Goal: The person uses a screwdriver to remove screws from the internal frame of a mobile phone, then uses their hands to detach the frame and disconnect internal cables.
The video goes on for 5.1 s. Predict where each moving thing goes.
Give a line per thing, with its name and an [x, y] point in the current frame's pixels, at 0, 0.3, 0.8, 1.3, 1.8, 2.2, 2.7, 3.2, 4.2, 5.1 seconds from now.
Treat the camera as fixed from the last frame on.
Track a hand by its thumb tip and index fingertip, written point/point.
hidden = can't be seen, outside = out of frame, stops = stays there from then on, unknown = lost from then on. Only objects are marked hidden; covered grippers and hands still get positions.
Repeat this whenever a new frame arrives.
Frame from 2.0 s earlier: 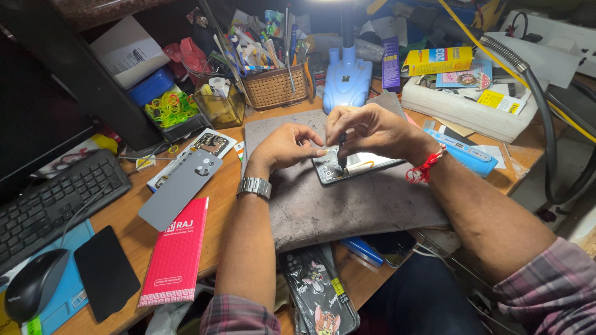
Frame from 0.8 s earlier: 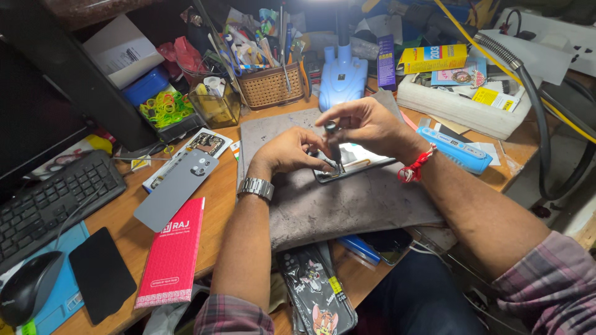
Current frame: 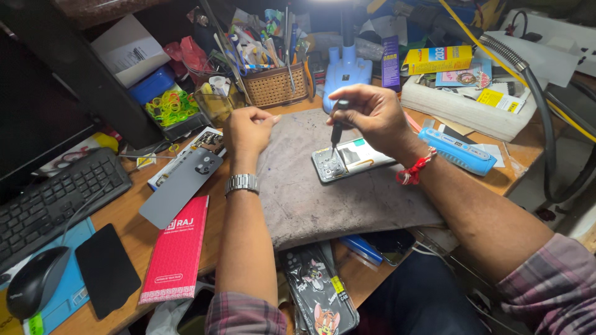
precision screwdriver: [337, 128] [329, 148] [330, 152] [331, 156] [330, 153] [328, 153] [328, 153] [329, 155] [344, 115] [321, 154]
left hand: [278, 120]/[271, 121] [269, 123]/[263, 124] [270, 125]/[266, 128] [266, 126]/[262, 127] [267, 127]/[262, 128] [287, 119]/[284, 117] [306, 149]/[311, 139] [309, 154]/[316, 143] [306, 138]/[303, 138] [265, 128]/[260, 133]
right hand: [338, 112]/[332, 97] [328, 134]/[317, 122] [327, 144]/[314, 134] [329, 154]/[316, 144] [323, 147]/[311, 138] [326, 146]/[310, 134] [325, 144]/[309, 130] [324, 148]/[309, 132] [347, 99]/[345, 80] [319, 147]/[309, 133]

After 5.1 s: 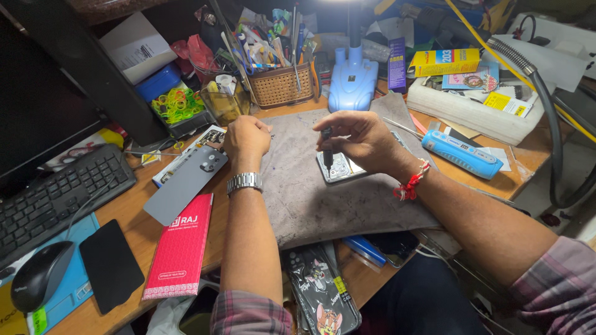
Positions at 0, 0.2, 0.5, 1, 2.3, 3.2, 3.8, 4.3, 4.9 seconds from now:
precision screwdriver: [328, 154] [326, 156] [325, 158] [327, 157] [328, 158] [357, 105] [402, 107] hidden hidden
opened smartphone with frame: [353, 166] [353, 166] [353, 166] [353, 166] [353, 166] [353, 166] [353, 166] [359, 155] [366, 156]
left hand: [271, 126]/[266, 131] [272, 130]/[269, 133] [274, 133]/[271, 134] [276, 135]/[273, 133] [307, 146]/[308, 139] [337, 139]/[338, 140] [273, 125]/[270, 125] [272, 132]/[272, 131] [273, 121]/[270, 121]
right hand: [326, 147]/[316, 132] [324, 153]/[309, 141] [322, 157]/[309, 145] [319, 150]/[308, 139] [325, 152]/[313, 136] [371, 83]/[372, 63] [396, 119]/[396, 108] [369, 172]/[350, 133] [366, 182]/[343, 139]

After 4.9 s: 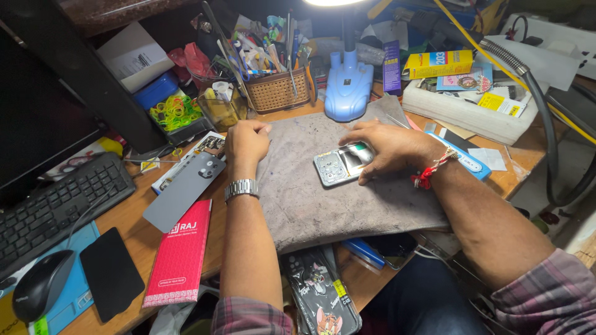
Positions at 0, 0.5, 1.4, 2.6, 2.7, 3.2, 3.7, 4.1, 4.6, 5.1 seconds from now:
opened smartphone with frame: [357, 159] [365, 128] [349, 104] [419, 93] [417, 92] [420, 94] [411, 100] [404, 103] [400, 104] [365, 132]
left hand: [271, 126]/[268, 126] [345, 127]/[325, 92] [359, 143]/[341, 89] [390, 164]/[360, 87] [391, 164]/[369, 89] [389, 162]/[377, 93] [383, 158]/[371, 95] [381, 158]/[372, 98] [376, 139]/[371, 101] [354, 128]/[322, 89]
right hand: [363, 184]/[339, 143] [354, 125]/[344, 128] [356, 153]/[336, 97] [379, 90]/[360, 93] [381, 90]/[368, 97] [384, 89]/[364, 98] [382, 93]/[366, 95] [382, 94]/[365, 85] [379, 95]/[363, 97] [356, 112]/[331, 113]

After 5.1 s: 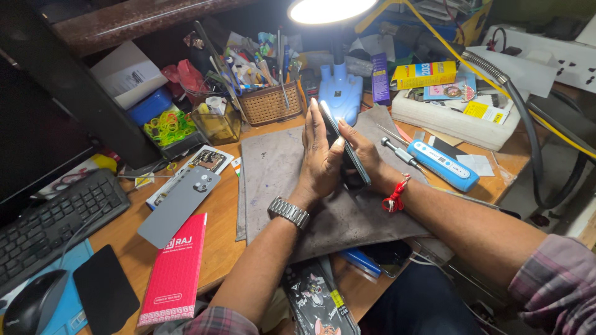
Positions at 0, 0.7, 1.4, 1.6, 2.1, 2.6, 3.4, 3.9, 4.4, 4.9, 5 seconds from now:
opened smartphone with frame: [346, 146] [342, 157] [340, 160] [339, 160] [338, 161] [335, 161] [296, 139] [323, 136] [329, 141] [331, 148] [326, 150]
left hand: [343, 139]/[311, 102] [330, 138]/[304, 105] [315, 131]/[313, 113] [307, 127]/[311, 119] [306, 129]/[308, 121] [296, 123]/[304, 123] [254, 119]/[265, 111] [325, 147]/[323, 101] [321, 129]/[324, 119] [316, 120]/[326, 129] [314, 121]/[324, 132]
right hand: [346, 123]/[322, 124] [342, 125]/[326, 148] [346, 130]/[317, 152] [346, 131]/[307, 141] [345, 134]/[309, 151] [339, 147]/[303, 144] [323, 170]/[306, 141] [328, 171]/[315, 127] [328, 181]/[315, 147] stops

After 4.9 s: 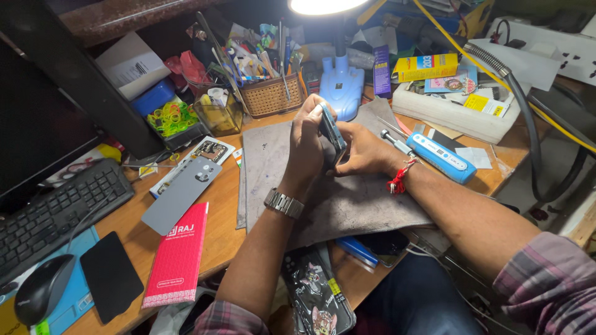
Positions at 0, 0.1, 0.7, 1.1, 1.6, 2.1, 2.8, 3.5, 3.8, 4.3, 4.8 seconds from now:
opened smartphone with frame: [332, 137] [326, 139] [333, 115] [348, 115] [348, 125] [333, 136] [327, 142] [323, 146] [323, 142] stops
left hand: [317, 108]/[326, 118] [314, 110]/[324, 121] [362, 148]/[355, 123] [362, 141]/[345, 95] [348, 139]/[336, 93] [316, 121]/[295, 92] [289, 109]/[297, 111] [279, 115]/[291, 115] [278, 117]/[295, 112] [278, 116]/[305, 103] [281, 119]/[307, 105]
right hand: [330, 174]/[316, 135] [329, 174]/[315, 132] [343, 121]/[328, 127] [334, 136]/[334, 108] [347, 116]/[333, 119] [337, 136]/[326, 134] [323, 144]/[321, 157] [333, 138]/[314, 152] [326, 150]/[308, 128] [325, 158]/[312, 122] [325, 159]/[313, 123]

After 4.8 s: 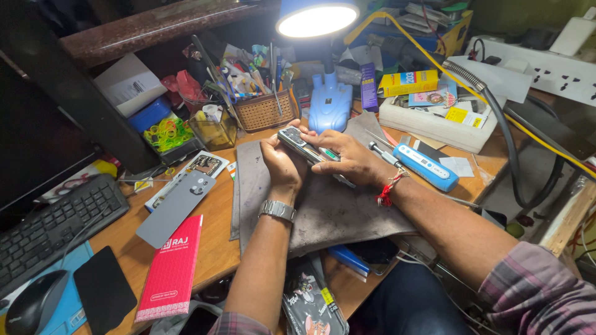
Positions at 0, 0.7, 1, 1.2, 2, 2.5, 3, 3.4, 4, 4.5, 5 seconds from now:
opened smartphone with frame: [315, 155] [315, 157] [310, 164] [314, 156] [308, 154] [307, 157] [308, 158] [307, 160] [314, 167] [318, 170] [319, 170]
left hand: [272, 135]/[296, 122] [278, 133]/[290, 127] [277, 135]/[287, 130] [269, 128]/[299, 122] [251, 131]/[297, 121] [250, 132]/[296, 118] [251, 129]/[293, 114] [255, 127]/[299, 113] [257, 126]/[297, 113] [252, 132]/[296, 118] [253, 125]/[295, 112]
right hand: [314, 171]/[301, 138] [315, 176]/[297, 140] [314, 189]/[295, 147] [314, 183]/[303, 132] [306, 184]/[307, 125] [307, 166]/[319, 113] [304, 165]/[313, 128] [310, 160]/[306, 133] [296, 155]/[286, 141] [303, 156]/[266, 138] [303, 150]/[276, 138]

